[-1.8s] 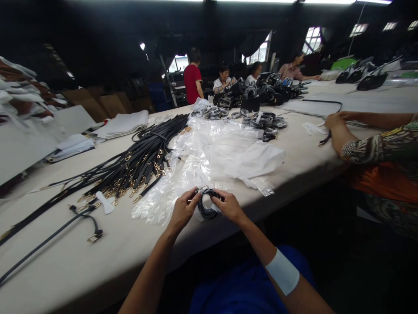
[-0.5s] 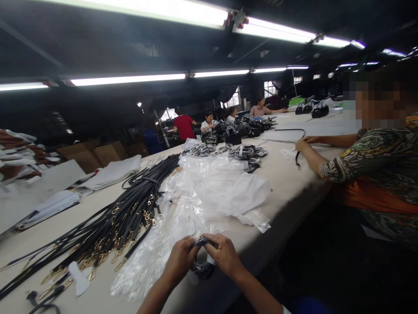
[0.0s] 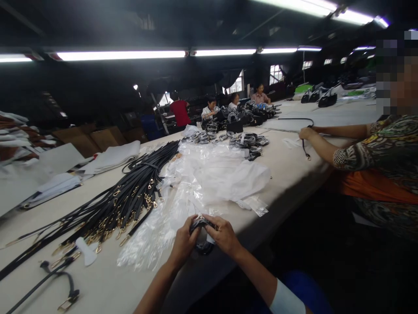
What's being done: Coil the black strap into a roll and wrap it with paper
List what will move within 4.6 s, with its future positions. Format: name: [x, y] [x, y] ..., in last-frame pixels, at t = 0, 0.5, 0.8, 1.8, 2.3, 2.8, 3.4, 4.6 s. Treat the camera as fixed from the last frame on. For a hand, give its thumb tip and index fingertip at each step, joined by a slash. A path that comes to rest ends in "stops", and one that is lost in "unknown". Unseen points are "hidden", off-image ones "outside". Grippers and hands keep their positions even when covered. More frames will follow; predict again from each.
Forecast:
coiled black strap in clear sleeve: [204, 235] [204, 236] [203, 237] [205, 236] [204, 239] [206, 239] [212, 232] [210, 227]
white paper wrapping strip: hidden [211, 243] [210, 243] [218, 243] [216, 244] [218, 244] [220, 237] [216, 231]
left hand: [199, 226]/[200, 216] [201, 227]/[205, 220] [198, 228]/[203, 224] [201, 219]/[201, 227] [205, 221]/[202, 229] [208, 221]/[206, 221] [204, 210]/[207, 214] [200, 208]/[205, 215]
right hand: [207, 225]/[202, 214] [207, 229]/[201, 216] [207, 229]/[200, 220] [207, 231]/[203, 229] [208, 234]/[204, 225] [206, 220]/[207, 221] [214, 208]/[215, 204] [211, 211]/[209, 210]

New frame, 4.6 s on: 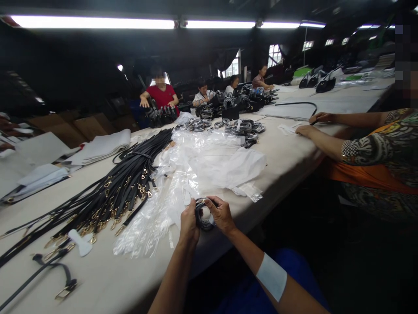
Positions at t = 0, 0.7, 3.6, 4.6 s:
left hand: [195, 197]/[200, 203] [202, 204]/[200, 197] [207, 196]/[206, 194] [165, 227]/[165, 226]
right hand: [206, 200]/[205, 199] [207, 196]/[206, 196] [284, 284]/[281, 284] unknown

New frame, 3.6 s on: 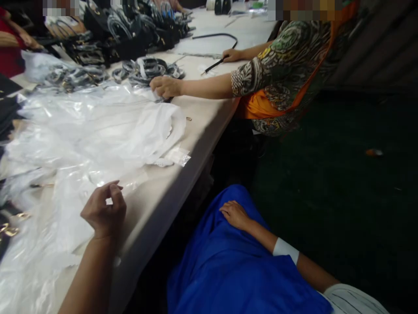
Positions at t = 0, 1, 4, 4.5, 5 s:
left hand: [113, 189]/[117, 186] [55, 265]/[62, 259] outside unknown

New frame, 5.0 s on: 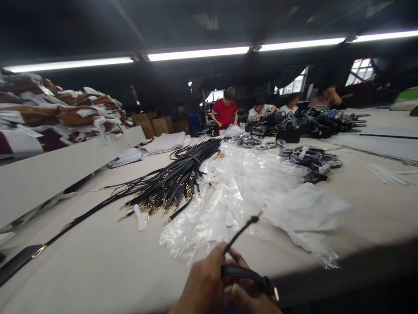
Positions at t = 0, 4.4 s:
short black strap with gold clasp: [238, 234] [299, 256]
short black strap with gold buckle and clasp: [245, 273] [333, 275]
left hand: [222, 265]/[229, 244] [145, 218]/[142, 212]
right hand: [234, 272]/[224, 247] [298, 291]/[285, 280]

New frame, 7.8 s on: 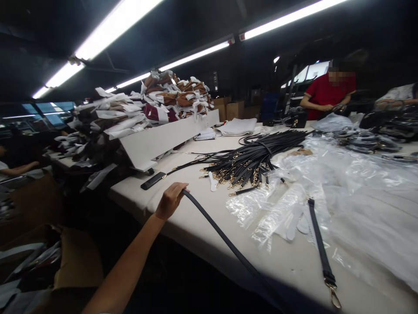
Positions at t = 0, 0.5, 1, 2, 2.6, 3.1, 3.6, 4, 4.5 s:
short black strap with gold buckle and clasp: hidden hidden hidden outside outside [327, 312] outside [279, 304] [315, 292]
long black strap: [229, 244] [267, 275] hidden outside outside outside outside outside outside
left hand: [186, 190]/[189, 186] [251, 222]/[252, 206] outside outside [300, 238]/[300, 240] [276, 233]/[281, 235] [269, 240]/[268, 232] [256, 228]/[254, 243] [284, 225]/[285, 237]

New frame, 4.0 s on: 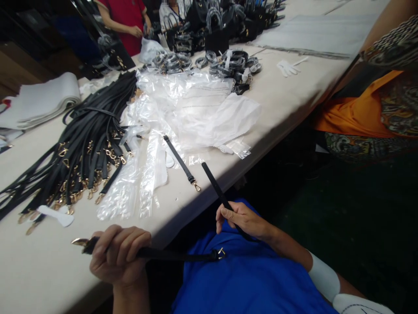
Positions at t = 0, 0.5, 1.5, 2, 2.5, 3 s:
short black strap with gold buckle and clasp: [160, 255] [150, 235] [153, 231] [173, 229] [173, 223] [156, 253]
left hand: [96, 236]/[97, 257] [89, 218]/[89, 234] [85, 222]/[86, 232] [124, 225]/[131, 222] [147, 219]/[131, 205] [194, 225]/[200, 215]

